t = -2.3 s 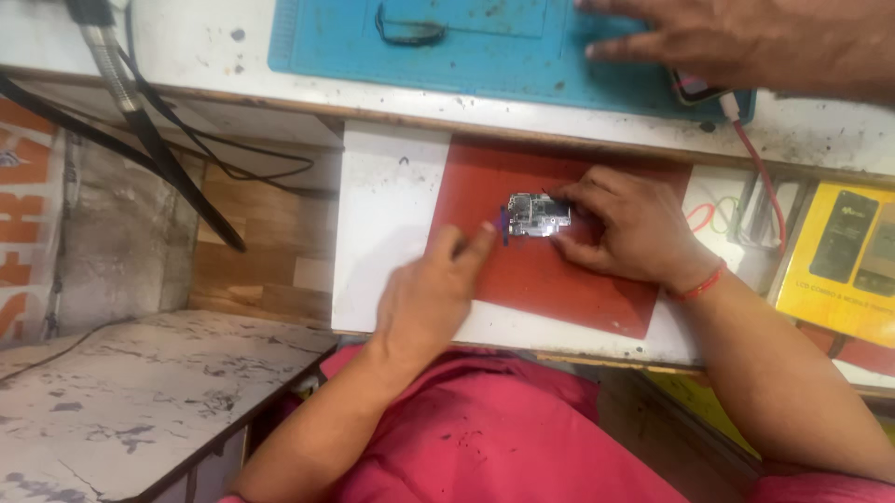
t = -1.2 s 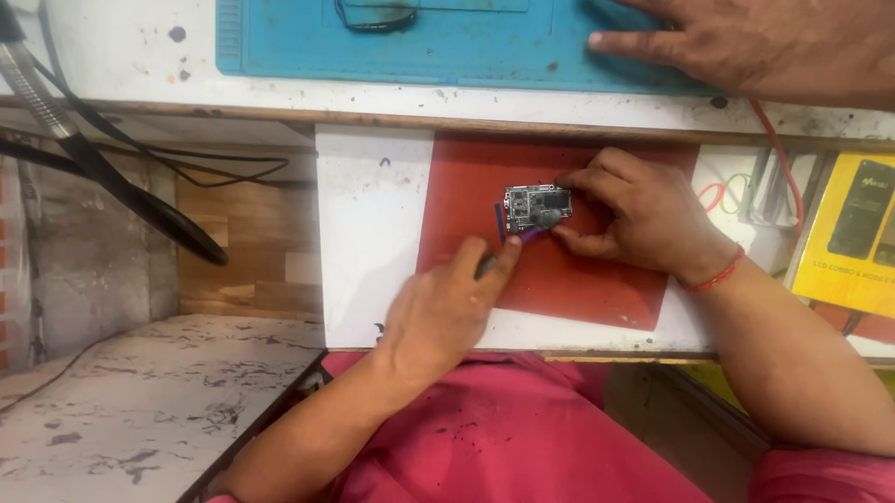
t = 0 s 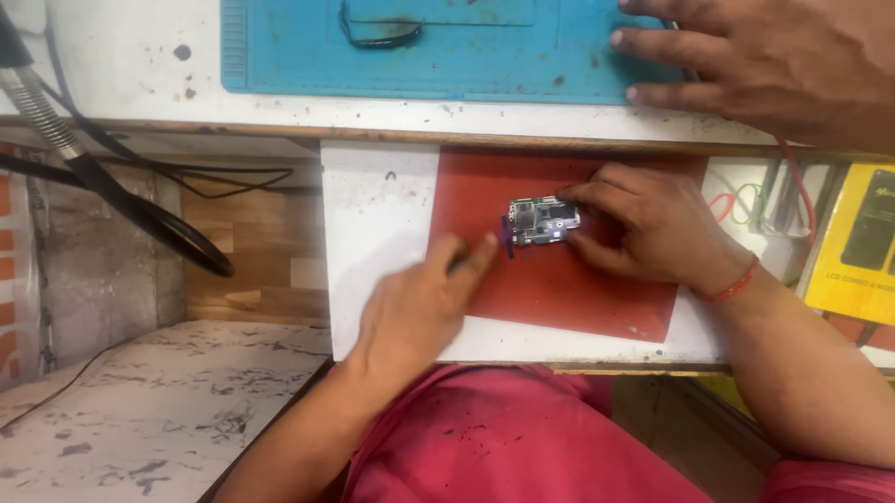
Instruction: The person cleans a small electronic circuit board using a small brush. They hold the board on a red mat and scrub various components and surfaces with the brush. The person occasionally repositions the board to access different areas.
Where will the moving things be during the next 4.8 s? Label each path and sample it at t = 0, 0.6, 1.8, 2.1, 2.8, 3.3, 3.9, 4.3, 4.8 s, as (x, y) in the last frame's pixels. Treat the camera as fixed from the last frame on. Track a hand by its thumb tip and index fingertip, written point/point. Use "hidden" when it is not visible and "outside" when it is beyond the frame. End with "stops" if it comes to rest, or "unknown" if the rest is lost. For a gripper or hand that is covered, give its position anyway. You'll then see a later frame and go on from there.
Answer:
small circuit board: (543, 221) (543, 216) (541, 211) stops
purple toothbrush: (495, 240) (499, 246) (513, 238) (521, 245) (499, 228) (509, 231) (514, 234) (521, 224) (531, 211)
left hand: (449, 276)/(490, 234) (465, 291)/(499, 245) (467, 287)/(507, 234) (476, 287)/(510, 238) (469, 273)/(497, 229) (465, 284)/(502, 233) (469, 282)/(510, 235) (487, 281)/(511, 226) (500, 267)/(519, 215)
right hand: (576, 237)/(565, 195) (562, 243)/(572, 190) (565, 236)/(572, 187) (559, 236)/(571, 182) (564, 239)/(569, 188) (564, 233)/(570, 183) (577, 217)/(572, 182) (578, 219)/(574, 180) (581, 225)/(573, 178)

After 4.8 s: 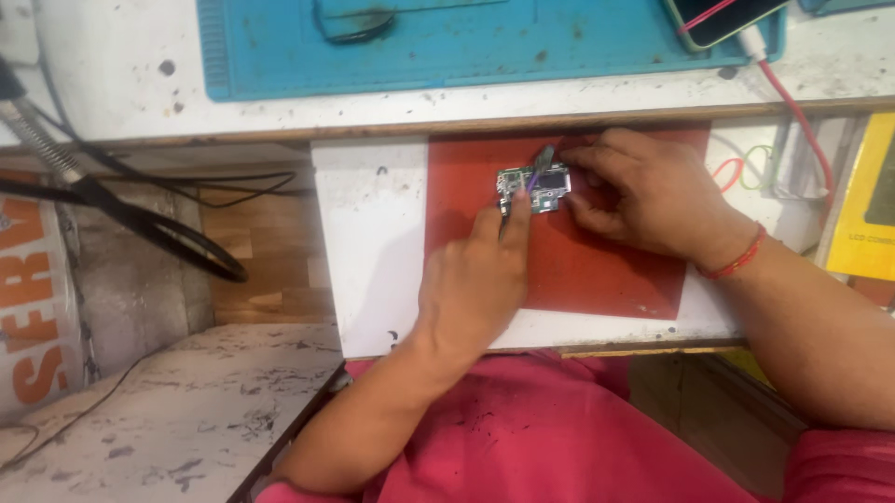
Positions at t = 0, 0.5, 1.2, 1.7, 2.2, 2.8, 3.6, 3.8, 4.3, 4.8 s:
small circuit board: (533, 189) (534, 184) (529, 185) (530, 186) (527, 182) (525, 174) (522, 168) (522, 162) (524, 170) (530, 169)
purple toothbrush: (524, 191) (514, 220) (510, 226) (511, 230) (513, 204) (565, 239) (584, 177) stops
left hand: (497, 251)/(512, 197) (486, 274)/(505, 222) (480, 284)/(504, 230) (490, 286)/(503, 234) (499, 254)/(508, 211) (525, 270)/(520, 208) (525, 210)/(488, 165) (525, 203)/(492, 157) (526, 208)/(489, 163) (528, 214)/(498, 161)
right hand: (578, 202)/(566, 154) (571, 211)/(559, 158) (553, 207)/(554, 157) (555, 207)/(550, 156) (555, 204)/(551, 156) (582, 277)/(572, 240) (611, 251)/(577, 192) (610, 248)/(574, 190) (615, 242)/(582, 188) (624, 242)/(590, 182)

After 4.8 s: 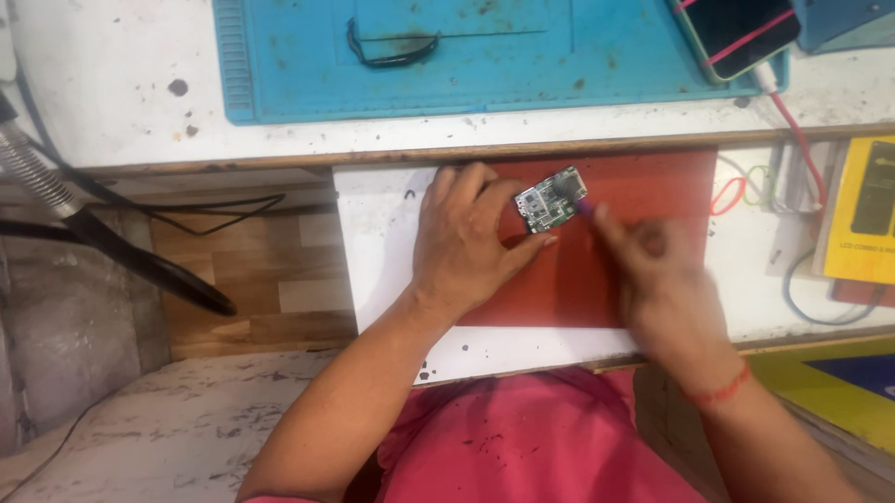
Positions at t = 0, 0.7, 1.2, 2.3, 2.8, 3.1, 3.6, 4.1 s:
purple toothbrush: (592, 208) (560, 223) (552, 241) (589, 209) (598, 204) (589, 204) (561, 238) (551, 236)
right hand: (634, 265)/(602, 211) (611, 268)/(577, 217) (601, 296)/(554, 236) (624, 268)/(585, 217) (625, 263)/(595, 208) (625, 263)/(592, 208) (618, 268)/(572, 220) (596, 277)/(556, 232)

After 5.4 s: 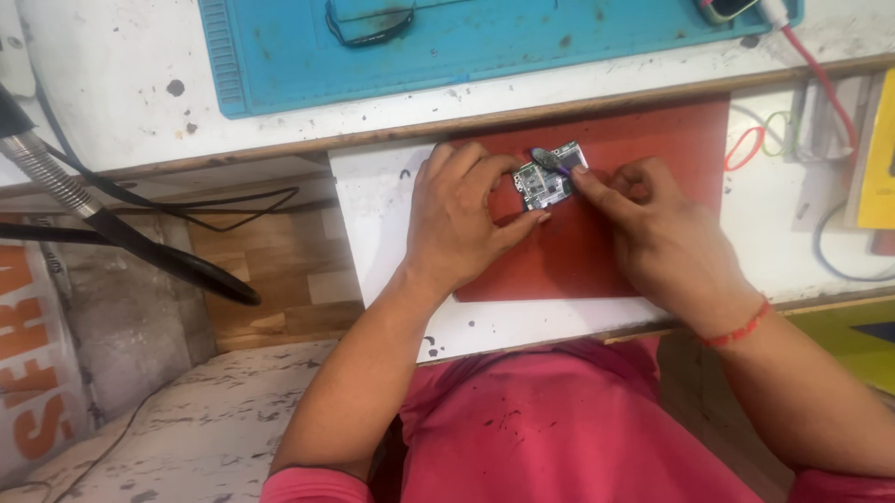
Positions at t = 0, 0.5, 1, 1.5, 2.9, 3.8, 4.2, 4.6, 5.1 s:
purple toothbrush: (575, 175) (555, 181) (585, 182) (572, 185) (601, 179) (596, 173) (592, 175) (561, 208) (569, 205)
left hand: (539, 218)/(517, 171) (535, 212)/(513, 152) (538, 220)/(512, 177) (536, 215)/(508, 176) (543, 214)/(521, 168) (547, 228)/(519, 183) (544, 226)/(522, 163) (542, 220)/(518, 173) (545, 216)/(519, 179)
right hand: (626, 229)/(575, 184) (606, 239)/(557, 191) (624, 234)/(583, 185) (616, 224)/(577, 176) (637, 233)/(604, 187) (629, 229)/(592, 179) (619, 231)/(585, 183) (609, 246)/(567, 201) (615, 245)/(574, 196)

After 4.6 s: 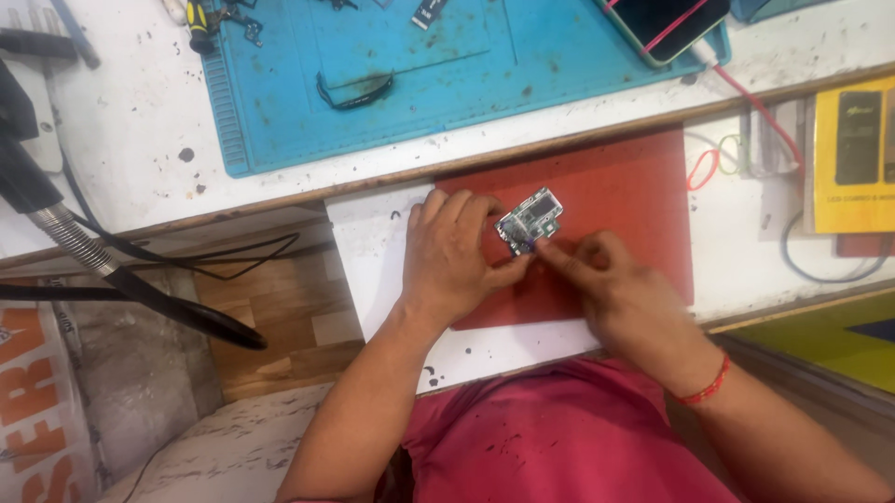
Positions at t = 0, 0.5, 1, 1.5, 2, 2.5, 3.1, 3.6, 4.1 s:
purple toothbrush: (540, 246) (547, 242) (551, 231) (545, 225) (567, 232) (572, 216) (547, 234) (547, 235) (560, 254)
left hand: (523, 258)/(497, 217) (526, 254)/(498, 222) (527, 258)/(501, 214) (525, 260)/(497, 198) (530, 262)/(505, 214) (525, 258)/(500, 226) (517, 257)/(498, 215) (525, 254)/(511, 199) (528, 265)/(493, 232)
right hand: (588, 278)/(544, 239) (594, 276)/(551, 234) (593, 271)/(549, 230) (585, 269)/(542, 227) (609, 263)/(567, 224) (609, 274)/(570, 225) (612, 230)/(546, 216) (592, 245)/(545, 228) (621, 302)/(569, 251)

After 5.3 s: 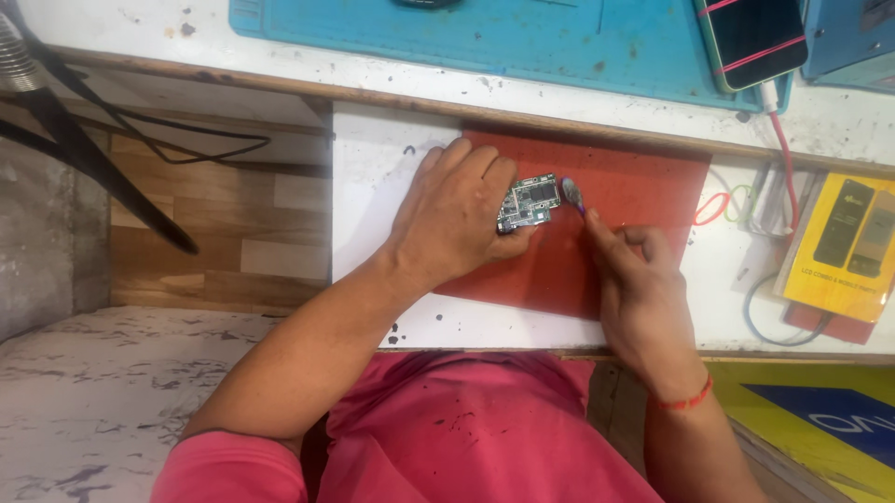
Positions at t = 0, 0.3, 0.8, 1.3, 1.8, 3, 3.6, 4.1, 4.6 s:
small circuit board: (529, 203) (531, 203) (498, 197) (508, 189) (508, 189) (507, 193) (510, 188) (517, 181) (517, 183)
purple toothbrush: (586, 217) (568, 199) (570, 212) (561, 210) (555, 194) (549, 195) (516, 224) (519, 215) (534, 204)
left hand: (528, 231)/(505, 189) (528, 232)/(510, 187) (503, 238)/(502, 182) (500, 236)/(494, 174) (503, 235)/(491, 165) (504, 236)/(495, 164) (498, 229)/(493, 159) (502, 221)/(504, 162) (507, 226)/(505, 163)
right hand: (610, 263)/(590, 216) (598, 257)/(574, 207) (599, 266)/(562, 215) (586, 263)/(560, 212) (582, 255)/(542, 203) (574, 245)/(543, 196) (565, 262)/(524, 216) (560, 257)/(524, 208) (566, 254)/(532, 205)

